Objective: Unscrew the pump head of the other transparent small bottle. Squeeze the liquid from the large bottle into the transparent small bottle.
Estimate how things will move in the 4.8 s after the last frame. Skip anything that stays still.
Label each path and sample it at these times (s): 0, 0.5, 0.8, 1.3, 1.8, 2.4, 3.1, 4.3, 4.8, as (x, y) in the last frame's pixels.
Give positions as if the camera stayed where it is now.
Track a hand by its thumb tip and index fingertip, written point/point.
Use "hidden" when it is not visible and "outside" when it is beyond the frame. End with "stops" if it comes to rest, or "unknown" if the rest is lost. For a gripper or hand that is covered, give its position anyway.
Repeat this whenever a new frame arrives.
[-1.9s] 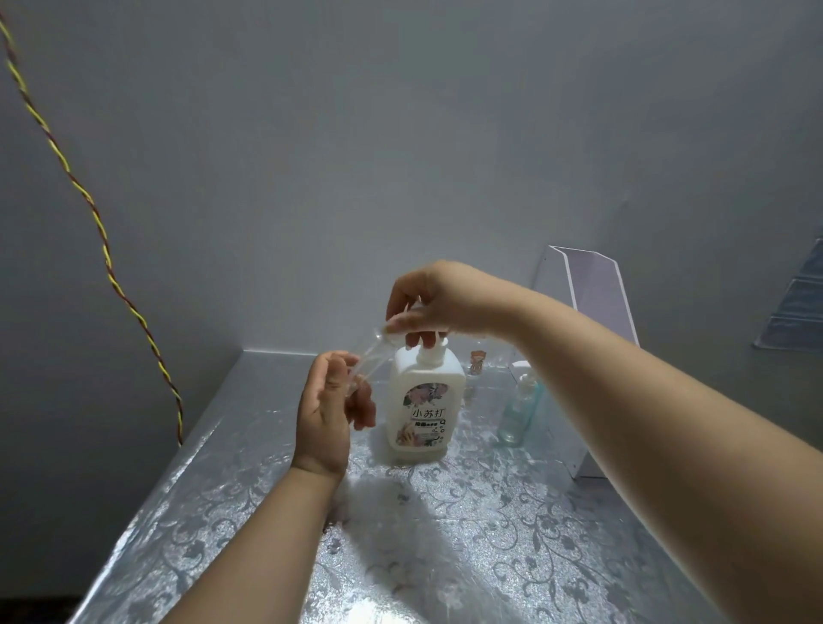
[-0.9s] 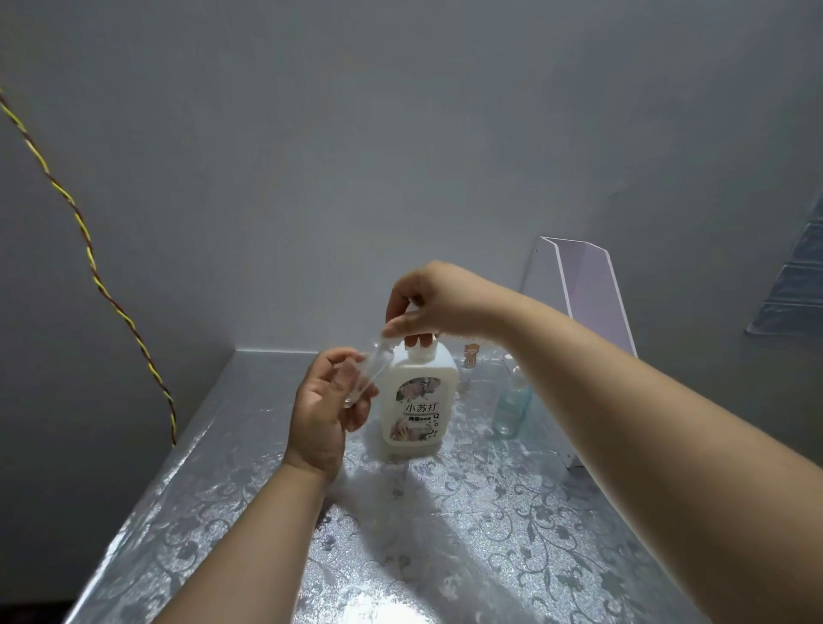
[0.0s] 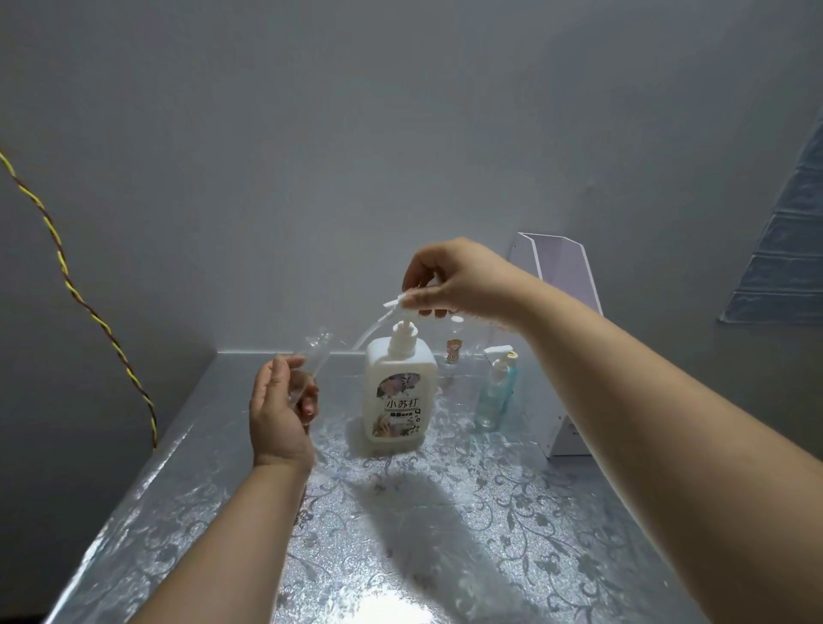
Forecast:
small clear plastic bottle: (305, 365) (307, 358) (314, 355) (326, 351) (344, 354) (357, 343) (358, 342) (360, 345) (359, 348)
small white pump head with tube: (396, 306) (423, 392) (430, 448) stops
left hand: (281, 359)/(304, 362) (294, 359)/(308, 350) (306, 360)/(314, 348) (334, 363)/(325, 345) (352, 370)/(339, 343) (359, 375)/(343, 334) (361, 371)/(344, 333) (359, 372)/(341, 341) (357, 374)/(341, 345)
right hand: (400, 300)/(407, 297) (430, 396)/(437, 384) (438, 457)/(432, 438) (450, 404)/(440, 391) (423, 281)/(404, 285) (397, 296)/(394, 301) (384, 311)/(389, 319) (393, 308)/(387, 308) (399, 314)/(389, 314)

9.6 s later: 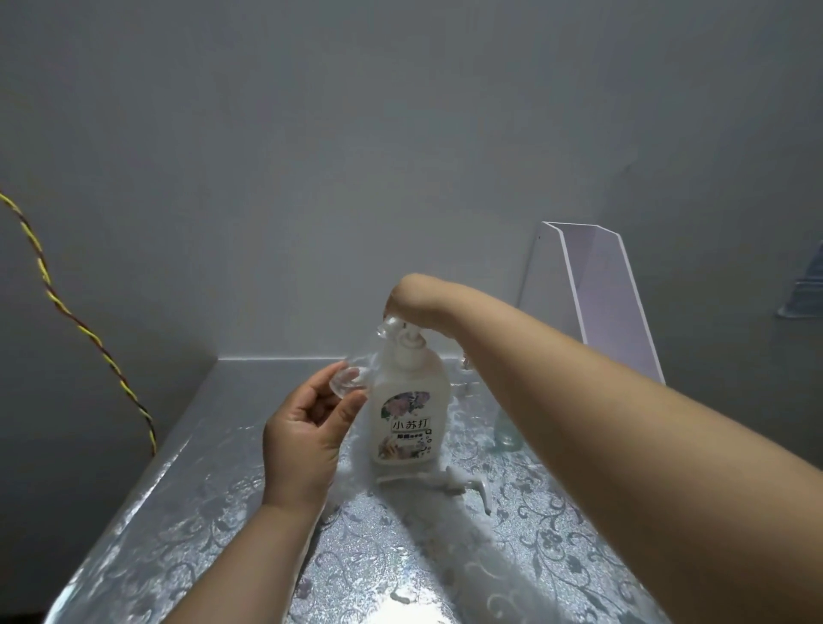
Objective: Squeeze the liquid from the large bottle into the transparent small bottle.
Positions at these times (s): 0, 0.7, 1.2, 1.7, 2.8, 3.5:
right hand: (402, 309)/(403, 327) (400, 309)/(398, 316) (401, 310)/(402, 315) (402, 324)/(408, 331) (393, 312)/(394, 326) (369, 307)/(382, 307)

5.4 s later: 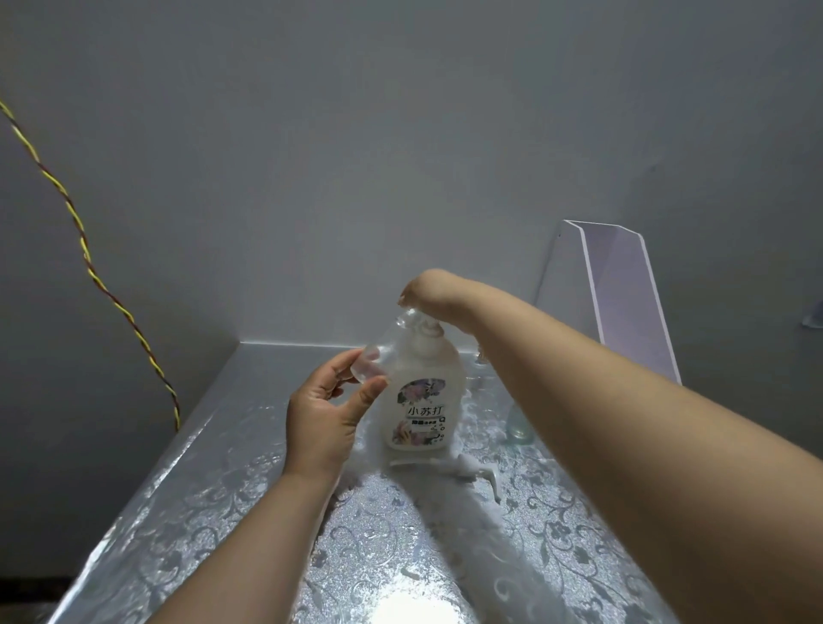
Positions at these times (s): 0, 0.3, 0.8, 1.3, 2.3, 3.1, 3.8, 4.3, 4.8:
left hand: (388, 380)/(371, 346) (388, 379)/(371, 344) (392, 373)/(369, 341) (390, 379)/(367, 346) (388, 372)/(363, 340) (379, 373)/(359, 340) stops
right hand: (411, 296)/(412, 299) (415, 299)/(411, 300) (409, 290)/(417, 303) (418, 314)/(415, 314) (409, 286)/(411, 299) (410, 295)/(411, 304) (406, 291)/(408, 298) (405, 282)/(413, 296) (419, 306)/(412, 311)

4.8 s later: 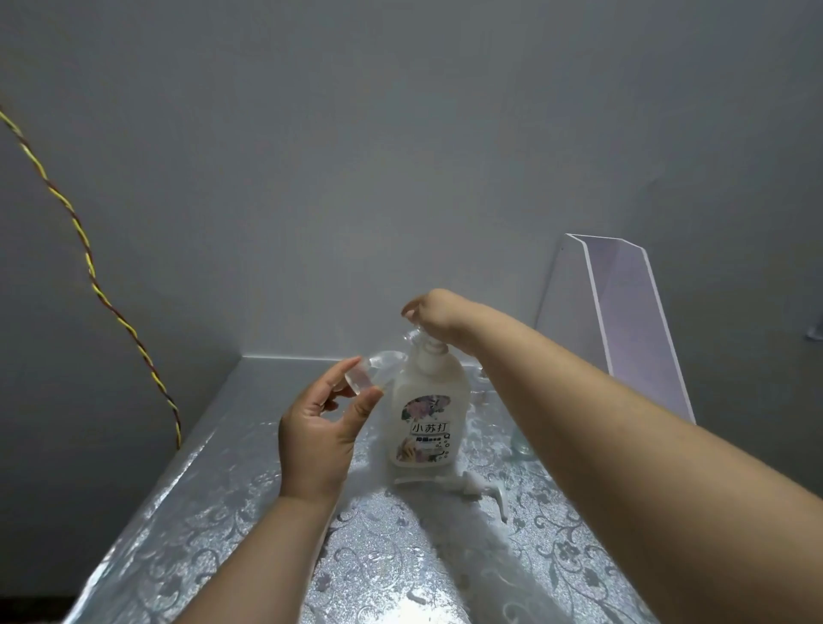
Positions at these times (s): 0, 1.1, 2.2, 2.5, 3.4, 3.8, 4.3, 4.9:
right hand: (422, 320)/(416, 325) (413, 309)/(408, 307) (409, 304)/(410, 305) (408, 309)/(407, 305) (412, 309)/(411, 315) (412, 308)/(409, 309) (410, 300)/(413, 310) (402, 303)/(415, 318)

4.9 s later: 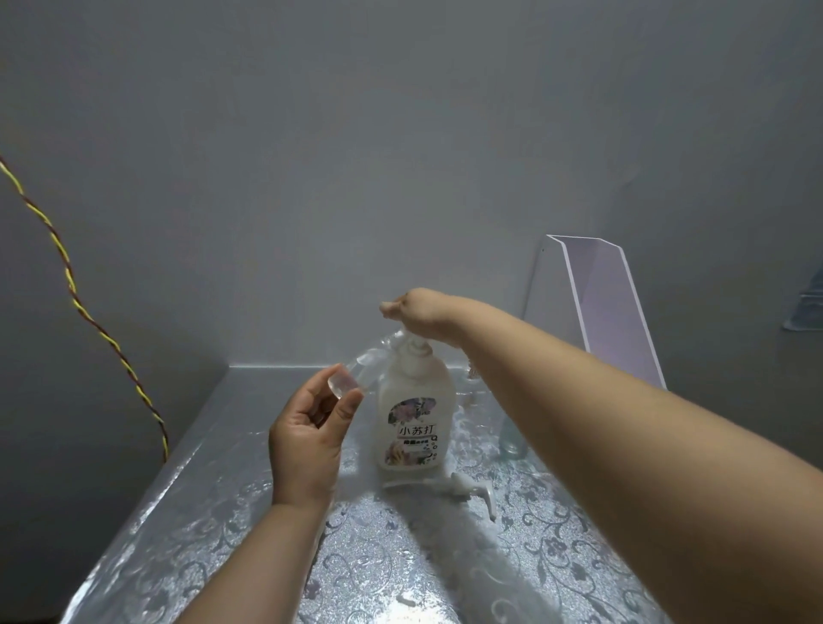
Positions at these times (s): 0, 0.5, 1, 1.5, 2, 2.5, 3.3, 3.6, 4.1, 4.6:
right hand: (385, 308)/(400, 322) (403, 326)/(401, 323) (392, 316)/(399, 326) (379, 304)/(390, 319) (380, 309)/(386, 316) (383, 322)/(392, 327) (374, 309)/(381, 311) (374, 307)/(386, 310) (372, 302)/(384, 309) (387, 316)/(380, 307)

